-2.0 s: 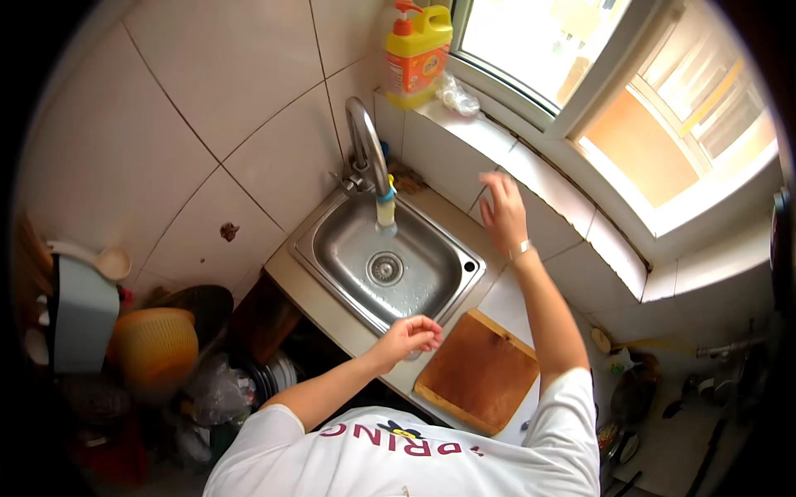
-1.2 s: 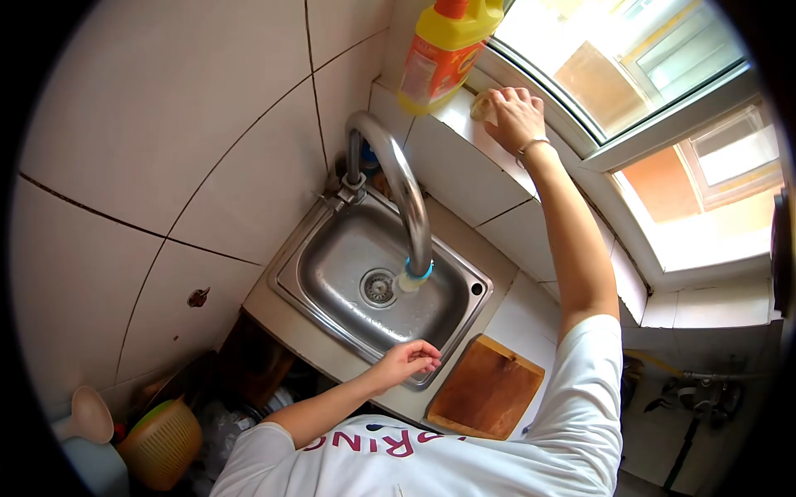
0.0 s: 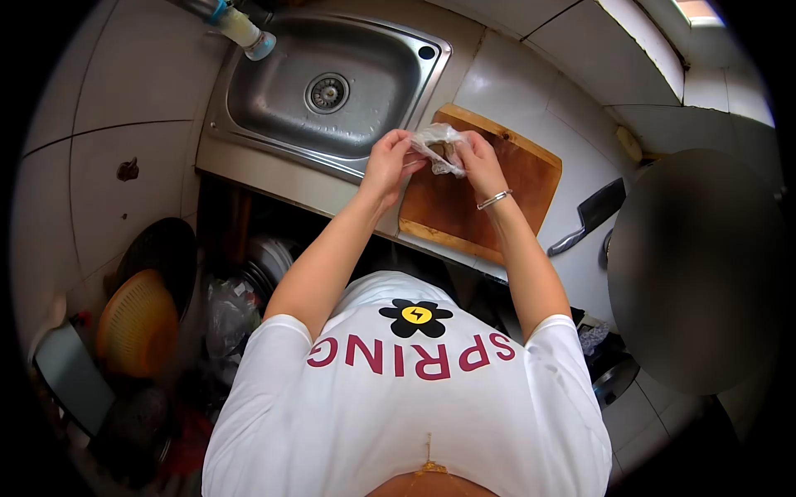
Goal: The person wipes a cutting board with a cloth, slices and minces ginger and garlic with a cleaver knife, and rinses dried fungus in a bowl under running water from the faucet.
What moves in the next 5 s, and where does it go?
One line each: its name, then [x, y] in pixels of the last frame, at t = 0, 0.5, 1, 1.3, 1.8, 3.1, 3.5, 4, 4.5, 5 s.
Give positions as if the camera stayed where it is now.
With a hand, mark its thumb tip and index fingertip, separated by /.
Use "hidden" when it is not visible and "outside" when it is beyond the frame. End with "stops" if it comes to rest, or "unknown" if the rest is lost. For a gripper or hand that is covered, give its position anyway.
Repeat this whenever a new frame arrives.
small clear plastic bag: [435, 145] [438, 139] [437, 125] [443, 114] [484, 55] [475, 65] stops
piece of ginger: [440, 150] [442, 131] [442, 127] [466, 106] [490, 171] [469, 170] [406, 219] [396, 236] [396, 242] [391, 239]
gray-blue cloth: [592, 338] [592, 338] [592, 338] [592, 338] [592, 338] [592, 338] [593, 305] [591, 245] [433, 260] [553, 336]
left hand: [413, 138]/[418, 139] [425, 130]/[425, 126] [428, 129]/[427, 115] [439, 106]/[442, 98] [491, 111]/[504, 80] [465, 169]/[476, 155] [413, 206]/[421, 206] [403, 241]/[400, 218] [400, 233]/[401, 216] [399, 230]/[401, 217]
right hand: [453, 142]/[449, 142] [466, 123]/[469, 114] [441, 136]/[450, 122] [460, 105]/[467, 102] [490, 176]/[499, 169] [345, 262]/[337, 254] [596, 330]/[612, 325] [592, 246]/[600, 225] [434, 273]/[424, 271] [563, 333]/[560, 326]

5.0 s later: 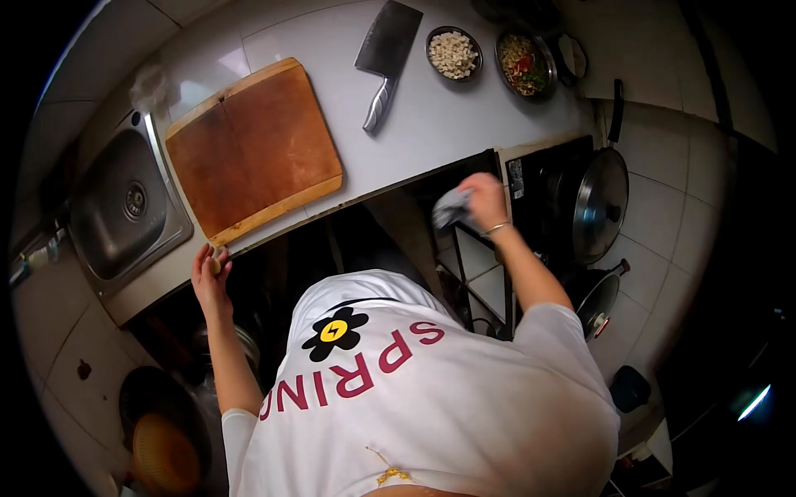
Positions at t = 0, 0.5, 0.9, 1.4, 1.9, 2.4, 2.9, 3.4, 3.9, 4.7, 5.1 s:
piece of ginger: [215, 265] [267, 159] [271, 136] [270, 133] [274, 139] [273, 138] [273, 139] [274, 138] [274, 136] [273, 136] [274, 128]
gray-blue cloth: [453, 207] [511, 165] stops
steel cleaver: [388, 45] [388, 45] [371, 42] [295, 109] [282, 125] [278, 145] [269, 136] [275, 146] [268, 142] stops
left hand: [210, 254]/[209, 241] [268, 172]/[258, 143] [199, 174]/[197, 167] [274, 146]/[270, 136] [275, 151]/[272, 144] [272, 157]/[268, 146] stops
right hand: [475, 192]/[463, 188] [400, 107]/[401, 78] [379, 82]/[398, 58] [356, 130]/[345, 117] [354, 139]/[342, 132] [362, 150]/[344, 141] [336, 139]/[325, 133] [357, 150]/[345, 143] [343, 144]/[332, 139] [349, 150]/[338, 144] [339, 148]/[329, 141]

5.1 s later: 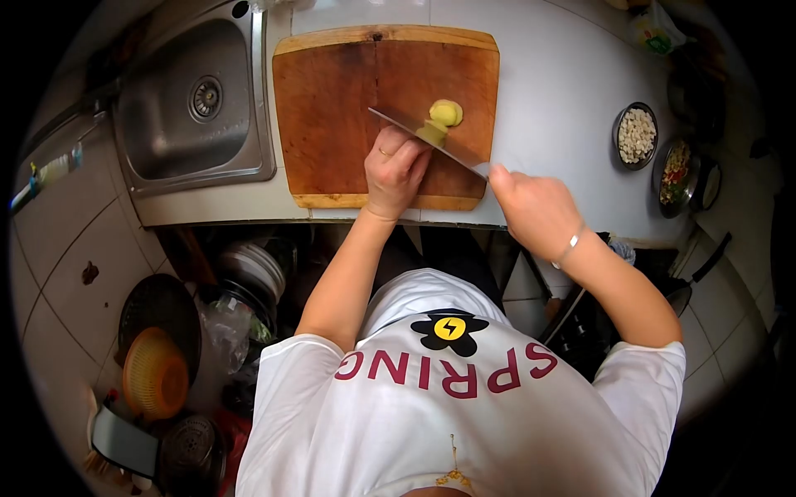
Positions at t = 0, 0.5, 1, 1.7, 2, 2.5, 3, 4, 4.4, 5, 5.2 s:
steel cleaver: [425, 140] [423, 128] [426, 131] [430, 133] [432, 127] [435, 132] [435, 133] [469, 140] [475, 123] [432, 118] [434, 112]
left hand: [424, 146]/[426, 143] [417, 146]/[407, 126] outside outside [154, 1]/outside unknown
right hand: [510, 194]/[505, 180] [504, 180]/[498, 167] [498, 189]/[496, 180] [496, 192]/[494, 182] [496, 193]/[497, 181] [492, 200]/[494, 189] [494, 199]/[489, 174] [542, 206]/[520, 175] [545, 189]/[538, 172] [526, 167]/[516, 155] [526, 162]/[513, 147]

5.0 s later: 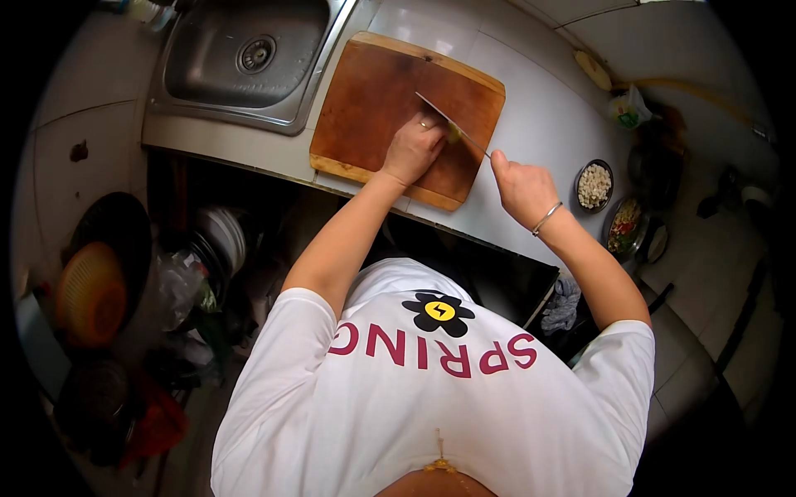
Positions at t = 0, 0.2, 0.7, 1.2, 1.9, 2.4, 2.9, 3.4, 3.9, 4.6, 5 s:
steel cleaver: [450, 124] [451, 122] [450, 120] [457, 124] [450, 126] [448, 127] [449, 132] [448, 130] [445, 134] [426, 155] [432, 156]
left hand: [443, 138]/[449, 131] [444, 137]/[444, 134] [440, 140]/[446, 136] [438, 143]/[438, 141] [436, 142]/[439, 141] [436, 139]/[437, 135] [434, 141]/[435, 139] [436, 140]/[435, 137] [433, 139]/[435, 137] [366, 95]/[373, 88] [412, 157]/[423, 152]
right hand: [507, 175]/[502, 165] [508, 174]/[500, 161] [502, 176]/[496, 159] [498, 176]/[497, 162] [495, 179]/[492, 159] [495, 182]/[491, 164] [487, 187]/[487, 167] [488, 184]/[488, 169] [478, 191]/[480, 179] [464, 204]/[464, 195] [441, 220]/[446, 186]

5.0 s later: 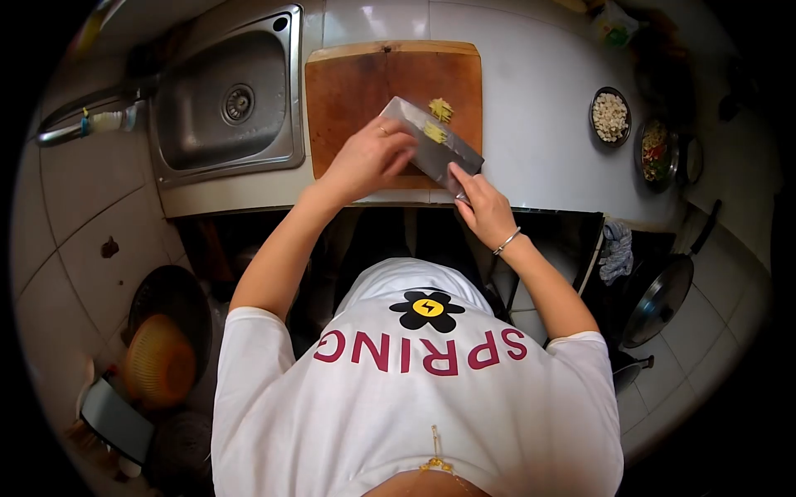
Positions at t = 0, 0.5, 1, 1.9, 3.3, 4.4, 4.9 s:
piece of ginger: [440, 111] [443, 108] [452, 106] [438, 96] stops
steel cleaver: [430, 142] [439, 151] [463, 197] [472, 108] [439, 87] [434, 85] [436, 95]
left hand: [406, 152]/[415, 144] [429, 143]/[440, 123] [435, 113]/[444, 95] [435, 101]/[429, 97] [435, 109]/[433, 105] [428, 106]/[424, 104] [426, 106]/[422, 105]
right hand: [462, 201]/[454, 167] [462, 199]/[442, 180] [499, 253]/[491, 229] [512, 171]/[513, 155] [492, 143]/[488, 124] [480, 150]/[478, 134] [479, 153]/[477, 137]

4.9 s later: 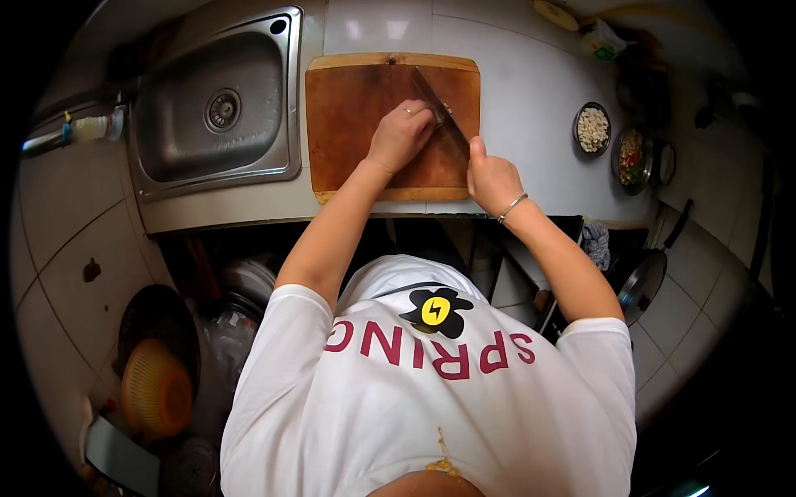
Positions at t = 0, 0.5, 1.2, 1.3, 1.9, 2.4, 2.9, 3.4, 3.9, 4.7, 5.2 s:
steel cleaver: [439, 111] [439, 108] [435, 108] [434, 112] [434, 113] [436, 116] [430, 121] [435, 120] [430, 123] [435, 130] [462, 133]
left hand: [430, 121]/[428, 121] [430, 124]/[430, 123] [426, 126]/[425, 121] [426, 126]/[425, 122] [423, 128]/[424, 126] [422, 127]/[422, 127] [411, 129]/[412, 127] [416, 129]/[416, 127] [412, 134]/[416, 130] [343, 138]/[356, 122] [444, 150]/[456, 120]
right hand: [479, 167]/[478, 152] [481, 163]/[481, 146] [477, 167]/[475, 147] [472, 172]/[472, 151] [474, 170]/[475, 151] [469, 173]/[472, 152] [457, 179]/[462, 163] [470, 177]/[472, 163] [458, 181]/[461, 165] [505, 146]/[495, 139] [515, 159]/[485, 144]

